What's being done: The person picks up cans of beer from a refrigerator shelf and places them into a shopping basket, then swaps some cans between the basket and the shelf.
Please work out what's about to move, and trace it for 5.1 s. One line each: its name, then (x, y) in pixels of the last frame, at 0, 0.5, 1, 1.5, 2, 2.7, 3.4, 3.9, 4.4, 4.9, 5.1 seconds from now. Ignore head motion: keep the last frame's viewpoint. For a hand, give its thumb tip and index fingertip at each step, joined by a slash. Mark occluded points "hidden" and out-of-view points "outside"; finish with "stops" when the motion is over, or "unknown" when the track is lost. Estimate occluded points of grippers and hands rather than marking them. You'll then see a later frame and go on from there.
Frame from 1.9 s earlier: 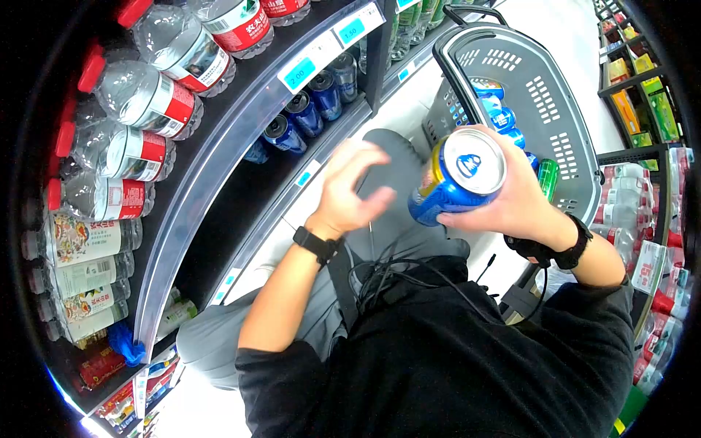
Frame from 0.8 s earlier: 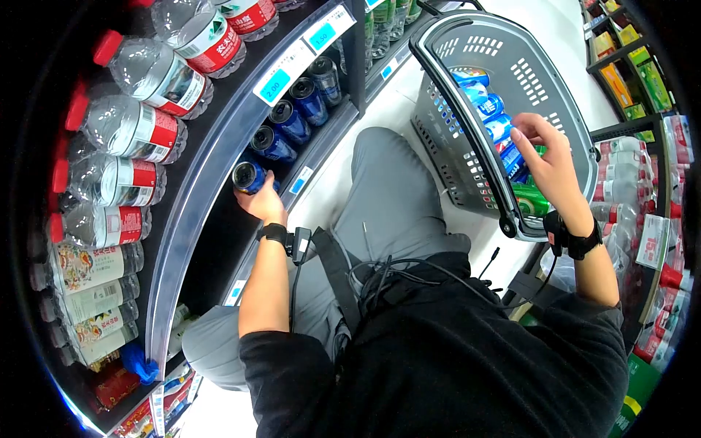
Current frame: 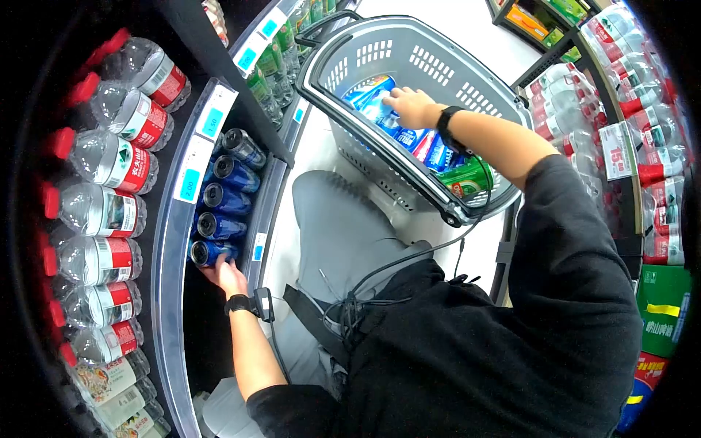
dark blue beer can: hidden hidden hidden (420, 80) (365, 183) (303, 230) (215, 263) (210, 253) stops
dark blue beer can: hidden hidden hidden (435, 148) (435, 148) (435, 148) (435, 148) (435, 148) (435, 148) (434, 160) (422, 139)
left hand: (223, 250)/(199, 251) (211, 247)/(177, 250) (222, 244)/(180, 235) (204, 247)/(180, 237) (194, 243)/(180, 236) (331, 252)/(276, 207) (226, 253)/(198, 258) (217, 243)/(193, 248) (214, 255)/(188, 256) (196, 275)/(186, 280) (219, 254)/(206, 254)
right hand: (400, 115)/(385, 101) (357, 116)/(351, 111) (380, 115)/(363, 98) (410, 92)/(414, 53) (369, 223)/(341, 134) (303, 267)/(284, 212) (351, 146)/(344, 133) (403, 100)/(406, 95) (435, 137)/(420, 129) (450, 160)/(424, 150) (436, 152)/(418, 123)

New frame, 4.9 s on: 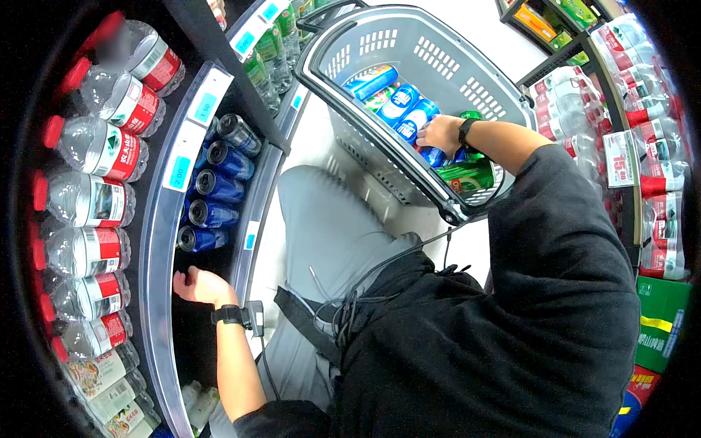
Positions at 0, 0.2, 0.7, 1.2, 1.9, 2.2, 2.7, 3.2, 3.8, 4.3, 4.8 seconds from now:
dark blue beer can: (435, 154) (424, 133) (417, 81) (231, 257) (220, 258) (222, 261) (244, 282) hidden hidden (303, 270) (305, 264)
left hand: (187, 264)/(177, 269) (209, 244)/(196, 243) (317, 212)/(311, 193) (303, 231)/(271, 203) (247, 270)/(229, 234) (221, 268)/(218, 259) (191, 248)/(176, 252) (207, 237)/(160, 221) (196, 230)/(159, 212) (184, 228)/(154, 216) (168, 224)/(142, 214)
right hand: (451, 154)/(425, 143) (437, 146)/(419, 115) (428, 62)/(420, 53) (308, 204)/(308, 196) (229, 265)/(232, 235) (243, 269)/(226, 249) (262, 283)/(247, 274) (301, 285)/(290, 281) (314, 266)/(306, 262) (310, 266)/(301, 263) (319, 262)/(307, 259)

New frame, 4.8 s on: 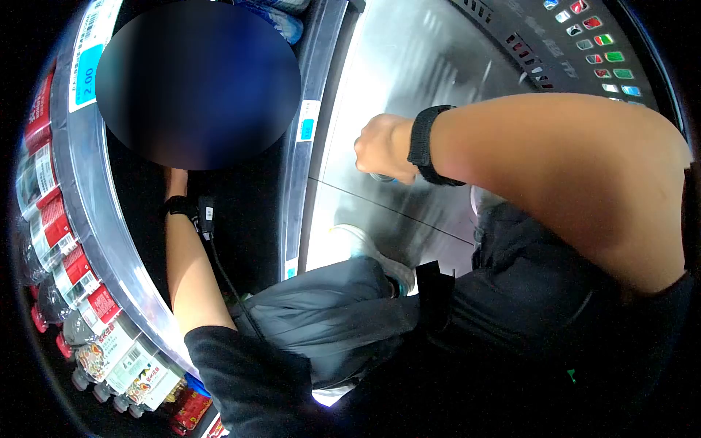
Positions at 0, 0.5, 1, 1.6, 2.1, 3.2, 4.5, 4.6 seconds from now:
dark blue beer can: (382, 176) (388, 174) (400, 183) (399, 180) (387, 174) (236, 181) (239, 146) (238, 146)
left hand: (188, 130)/(160, 128) (175, 125)/(155, 123) (156, 144)/(162, 130) (170, 127)/(166, 120) (178, 159)/(186, 152) (231, 154)/(208, 155) (219, 144)/(176, 121) (219, 145)/(176, 122)
right hand: (409, 167)/(390, 160) (413, 166)/(391, 156) (427, 175)/(404, 164) (428, 180)/(398, 159) (415, 181)/(386, 152) (281, 159)/(299, 137) (323, 171)/(347, 151) (325, 170)/(349, 150)

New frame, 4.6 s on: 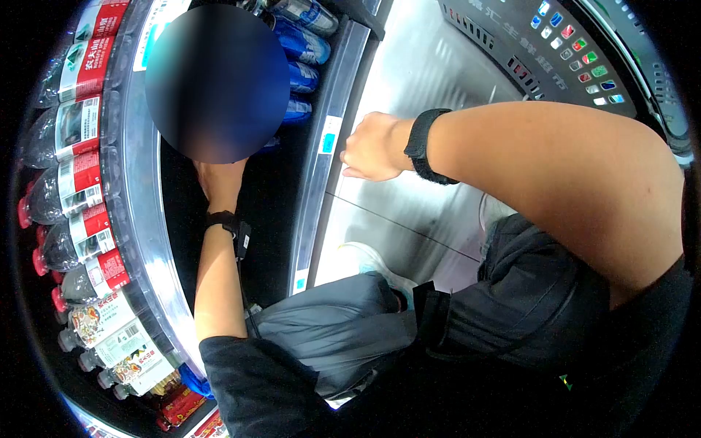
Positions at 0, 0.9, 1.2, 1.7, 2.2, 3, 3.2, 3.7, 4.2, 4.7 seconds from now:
dark blue beer can: (268, 145) (266, 144) (266, 144) (266, 144) (266, 144) (238, 140) (239, 139) (237, 145) (232, 145) (232, 145)
left hand: (248, 146)/(211, 119) (201, 139)/(191, 138) (206, 128)/(200, 134) (205, 132)/(198, 136) (191, 144)/(192, 151) (206, 136)/(217, 130) (206, 136)/(218, 130) (200, 141)/(224, 136) (197, 140)/(214, 125) (194, 140)/(212, 128)
right hand: (346, 172)/(367, 158) (351, 169)/(371, 154) (355, 168)/(375, 154) (356, 168)/(377, 154) (355, 166)/(378, 153) (346, 166)/(372, 153) (348, 170)/(374, 156) (390, 162)/(411, 153) (383, 161)/(403, 150) (387, 157)/(409, 148)

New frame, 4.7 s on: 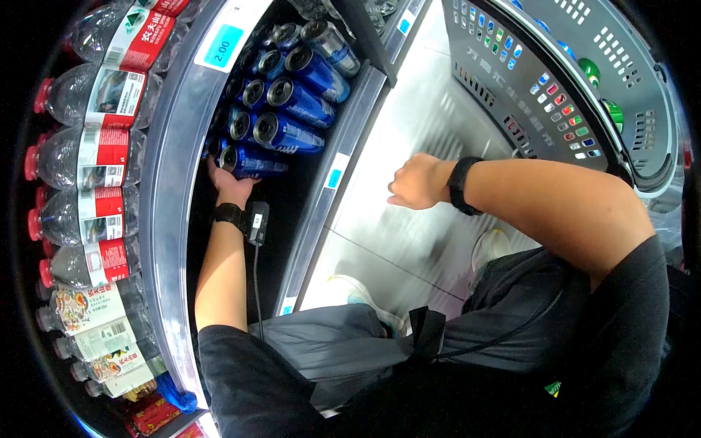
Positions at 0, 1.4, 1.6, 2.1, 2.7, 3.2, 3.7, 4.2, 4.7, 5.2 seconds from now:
dark blue beer can: hidden (612, 139) (612, 139) (612, 139) (602, 137) (617, 118) hidden (267, 220) (278, 213) (271, 179)
green beer can: (613, 116) (613, 116) (596, 118) (596, 105) (572, 80) stops
left hand: (209, 152)/(226, 144) (275, 202)/(301, 200) (268, 195)/(294, 193) (287, 190)/(312, 191) (253, 261)/(285, 239) (274, 300)/(313, 278) (296, 274)/(324, 267) (248, 222)/(294, 202) (273, 195)/(278, 196) (287, 167)/(262, 172)
right hand: (393, 197)/(411, 191) (593, 55)/(603, 67) (590, 101)/(598, 106) (607, 75)/(599, 71) (597, 102)/(607, 104) (600, 99)/(610, 111) unknown

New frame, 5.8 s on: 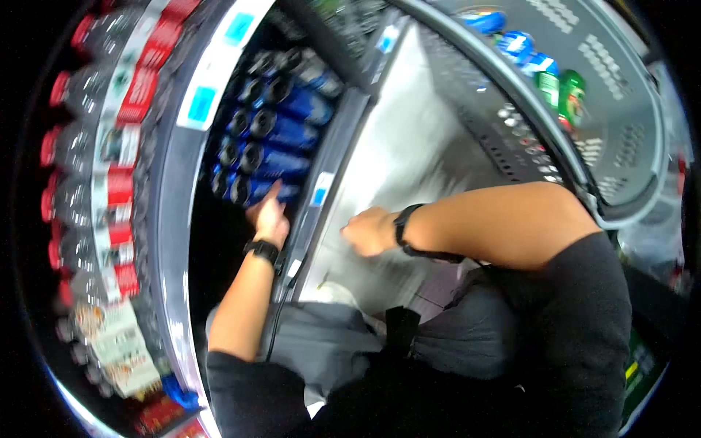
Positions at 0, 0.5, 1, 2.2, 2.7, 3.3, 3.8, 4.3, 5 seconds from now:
green beer can: (547, 88) (547, 88) (547, 88) (547, 88) (547, 88) (547, 88) (446, 191) (530, 216) (517, 183)
gray shopping basket: (542, 99) (542, 99) (542, 99) (542, 99) (546, 59) (539, 120) (505, 169) stops
left hand: (280, 181)/(267, 178) (280, 193)/(265, 183) (312, 209)/(304, 197) (162, 286)/(150, 275) (159, 288)/(146, 274) (163, 286)/(153, 275) stops
right hand: (363, 242)/(359, 237) (362, 250)/(360, 245) (373, 251)/(369, 247) (327, 222)/(326, 211) (567, 203)/(598, 203) (410, 259)/(466, 246) (468, 209)/(461, 174) (529, 220)/(511, 211) (523, 174)/(523, 163)

